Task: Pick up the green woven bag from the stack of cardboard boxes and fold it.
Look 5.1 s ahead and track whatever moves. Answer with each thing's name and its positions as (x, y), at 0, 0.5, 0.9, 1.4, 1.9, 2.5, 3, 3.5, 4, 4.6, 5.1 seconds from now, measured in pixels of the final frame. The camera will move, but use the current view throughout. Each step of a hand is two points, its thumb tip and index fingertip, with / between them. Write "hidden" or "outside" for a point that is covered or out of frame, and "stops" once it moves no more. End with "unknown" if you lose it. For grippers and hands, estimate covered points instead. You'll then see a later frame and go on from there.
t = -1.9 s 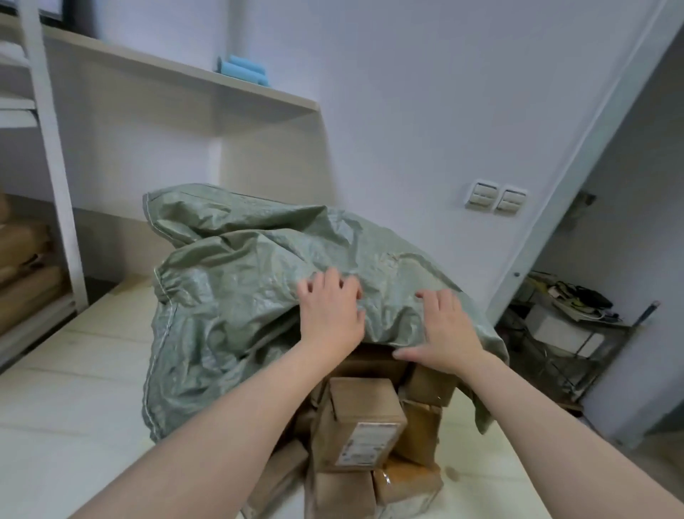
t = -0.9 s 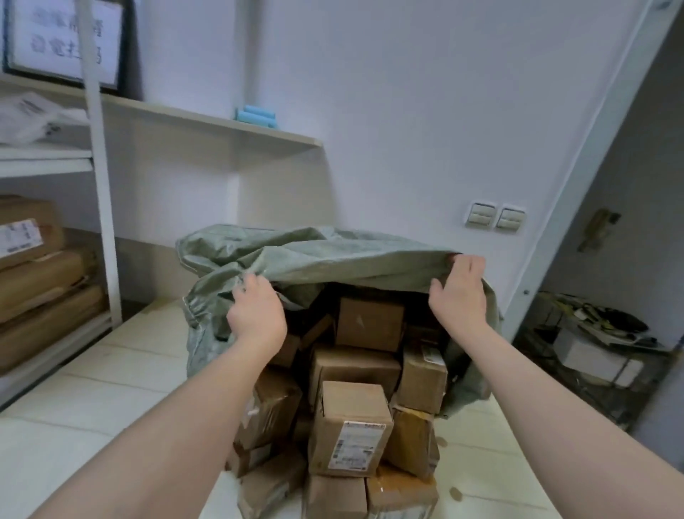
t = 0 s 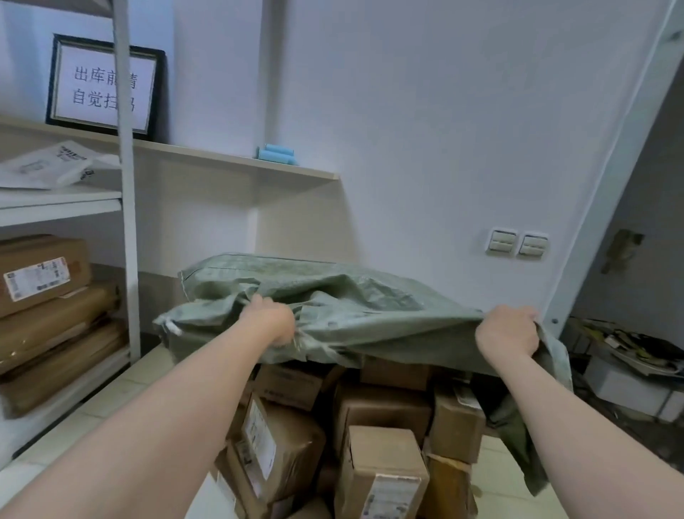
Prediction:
green woven bag: (353, 312) (332, 295) (328, 305) (342, 293) (399, 296) (362, 291) (339, 283) (372, 285) (354, 277) (389, 258) (424, 365)
left hand: (283, 324)/(278, 317) (287, 273)/(284, 271) (292, 297)/(285, 294) (418, 303)/(412, 284) (416, 333)/(413, 306) (384, 283)/(381, 289) (390, 270)/(394, 258) (323, 311)/(299, 272) (323, 285)/(336, 269) (325, 262)/(338, 234) (354, 392)/(328, 370)
right hand: (498, 320)/(509, 320) (387, 274)/(401, 280) (386, 300)/(384, 309) (444, 302)/(451, 294) (522, 327)/(532, 330) (454, 316)/(456, 328) (436, 288)/(423, 278) (448, 295)/(438, 290) (464, 309)/(460, 304) (517, 296)/(499, 279) (532, 390)/(540, 394)

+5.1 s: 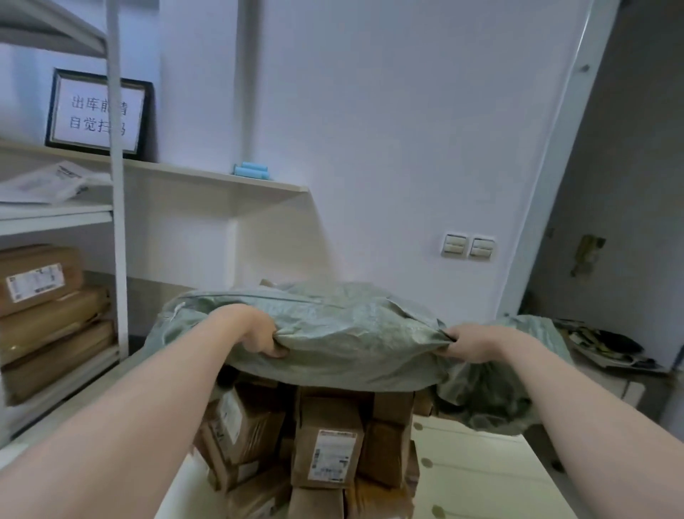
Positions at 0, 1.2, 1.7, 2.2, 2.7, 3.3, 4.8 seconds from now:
green woven bag: (347, 334) (308, 307) (306, 296) (287, 294) (294, 299) (302, 306) (309, 295)
left hand: (290, 353)/(275, 341) (285, 287)/(277, 276) (242, 308)/(224, 286) (221, 327)/(225, 281) (193, 306)/(206, 300) (388, 302)/(386, 266) (365, 258)/(368, 239)
right hand: (426, 348)/(438, 355) (350, 279)/(360, 272) (285, 308)/(290, 308) (289, 295)/(287, 291) (276, 309)/(282, 305) (446, 308)/(482, 330) (352, 296)/(354, 285)

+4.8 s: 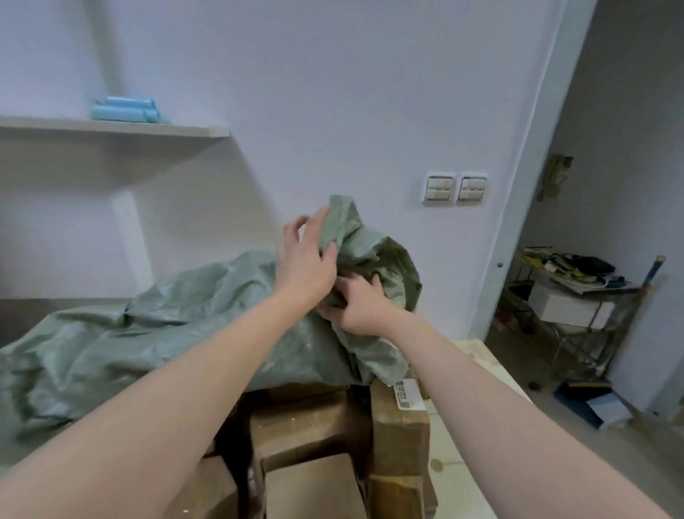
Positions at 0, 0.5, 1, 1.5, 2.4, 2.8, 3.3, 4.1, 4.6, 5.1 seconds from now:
green woven bag: (246, 316) (210, 336) (190, 344) (112, 355) (146, 344) (135, 345) outside outside outside outside
left hand: (330, 240)/(330, 208) (298, 298)/(285, 293) (267, 315)/(279, 307) (175, 252)/(214, 272) (159, 344)/(171, 333) (81, 327)/(44, 307) outside outside outside outside
right hand: (317, 304)/(318, 281) (341, 291)/(393, 272) (309, 286)/(313, 262) (192, 319)/(198, 307) (181, 304)/(218, 316) (190, 310)/(210, 285) outside outside/(41, 498) outside outside

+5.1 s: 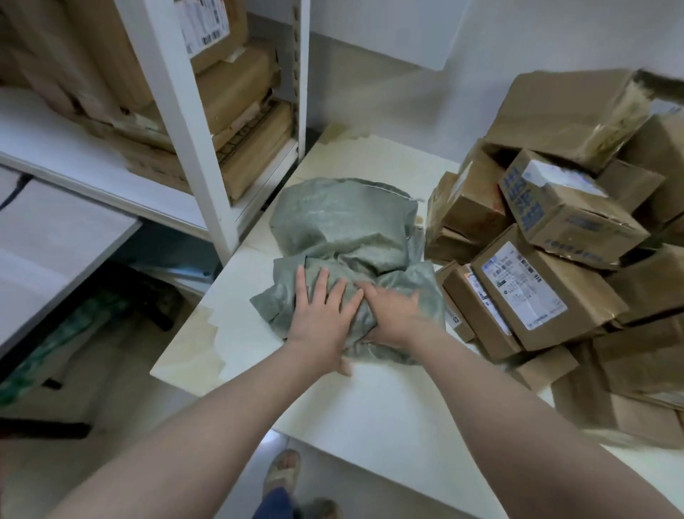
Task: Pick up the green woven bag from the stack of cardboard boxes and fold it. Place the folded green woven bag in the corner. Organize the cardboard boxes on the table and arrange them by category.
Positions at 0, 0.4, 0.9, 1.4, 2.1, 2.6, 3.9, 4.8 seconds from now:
green woven bag: (347, 268) (347, 277) (345, 224) (354, 171) (343, 128) stops
cardboard box with blue print and blue-edged label: (566, 209) (566, 209) (566, 209) (566, 209) (566, 209) (566, 209) (513, 175) (352, 212)
wide cardboard box with white label: (660, 166) (660, 166) (660, 166) (660, 166) (660, 166) (660, 166) (594, 181) (530, 186)
long cardboard box with plain top: (545, 287) (545, 287) (545, 287) (545, 287) (545, 287) (545, 287) (545, 287) (405, 288)
left hand: (352, 364)/(356, 285) (346, 295)/(349, 268) (371, 220)/(363, 184) (357, 172)/(333, 143) (333, 151)/(338, 130) (405, 141)/(394, 123) (539, 206)/(492, 158) (373, 256)/(332, 204)
right hand: (354, 338)/(359, 281) (354, 298)/(364, 260) (352, 214)/(364, 200) (366, 171)/(382, 163) (344, 153)/(356, 141) (404, 166)/(406, 154) (618, 207)/(675, 197) (413, 246)/(444, 233)

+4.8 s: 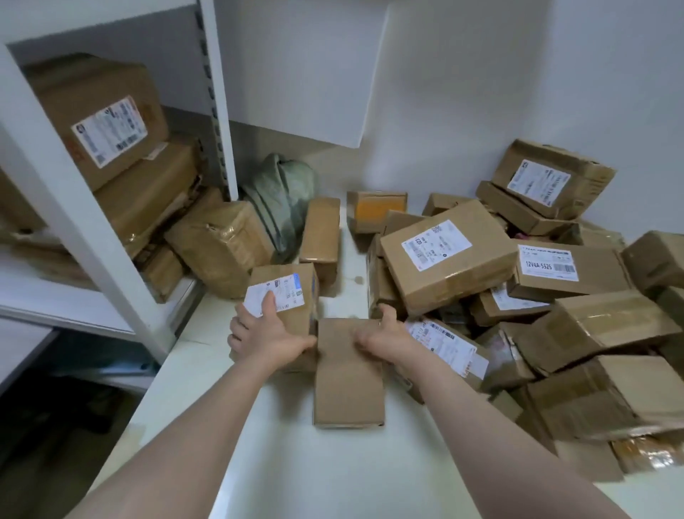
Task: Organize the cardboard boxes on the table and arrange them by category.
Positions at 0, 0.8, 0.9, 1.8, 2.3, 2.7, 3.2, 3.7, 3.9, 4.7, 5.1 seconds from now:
cardboard box with blue print and blue-edged label: (282, 312) (235, 335) (235, 335) (235, 335) (235, 335) (235, 335) (249, 367) (171, 370) (159, 368) (178, 342) (178, 342)
long cardboard box with plain top: (349, 371) (337, 386) stops
heavily taped cardboard box with label: (222, 246) (237, 246) (242, 247) (260, 273) (224, 245) (222, 272) (215, 272) stops
narrow cardboard box with red lettering: (321, 238) (321, 238) (321, 238) (321, 238) (321, 238) (321, 238) (321, 238) (321, 238) (321, 238) (319, 233) (325, 261)
left hand: (315, 341)/(267, 292) (240, 248)/(185, 230) (238, 232)/(186, 210) (239, 245)/(241, 239) (201, 245)/(206, 226) (220, 285)/(205, 256) (267, 348)/(245, 329) (223, 373)/(199, 329) (217, 352)/(201, 330) (331, 256)/(299, 229) (300, 254)/(302, 262)
right hand: (351, 326)/(380, 304) (309, 302)/(326, 287) (304, 288)/(320, 274) (276, 256)/(274, 273) (230, 262)/(243, 245) (246, 291)/(254, 278) (280, 358)/(288, 325) (268, 338)/(274, 311) (317, 324)/(328, 302) (353, 247)/(344, 263) (340, 260)/(343, 278)

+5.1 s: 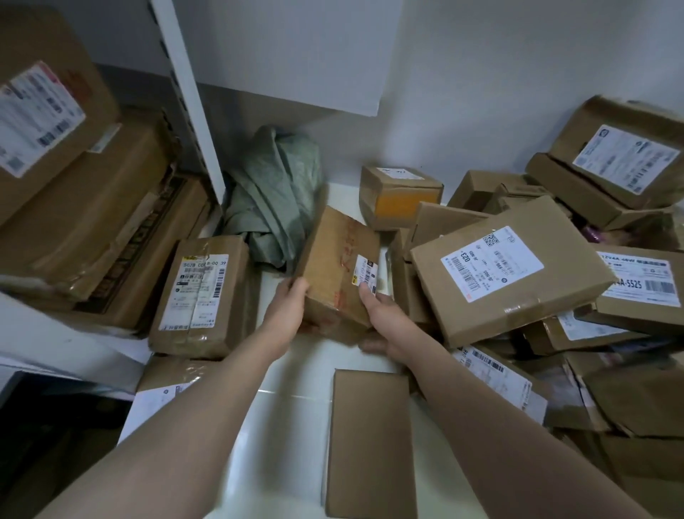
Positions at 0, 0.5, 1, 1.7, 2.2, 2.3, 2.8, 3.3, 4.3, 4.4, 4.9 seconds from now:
wide cardboard box with white label: (510, 270) (510, 270) (510, 270) (510, 270) (510, 270) (510, 270) (510, 270) (510, 270) (510, 270) (510, 270) (484, 244)
narrow cardboard box with red lettering: (339, 274) (326, 292) (310, 269) (320, 304) (291, 328) (287, 322) (294, 331) (292, 307) stops
small cardboard box with orange tape: (400, 196) (400, 196) (400, 196) (400, 196) (400, 196) (400, 196) (400, 196) (394, 196) (341, 197) stops
left hand: (308, 277)/(310, 280) (327, 345)/(310, 294) (280, 278)/(290, 282) (318, 324)/(304, 311) (277, 325)/(267, 295) (246, 331)/(241, 293) (297, 282)/(288, 248) (375, 178)/(364, 181) (370, 227)/(356, 222) (386, 234)/(387, 250) (432, 224)/(421, 226)
right hand: (358, 278)/(362, 293) (328, 269)/(355, 288) (349, 303)/(338, 296) (355, 320)/(343, 330) (314, 341)/(319, 341) (304, 325)/(303, 334) (337, 277)/(346, 272) (411, 188)/(429, 184) (397, 190)/(396, 179) (441, 181)/(440, 168) (562, 188)/(564, 226)

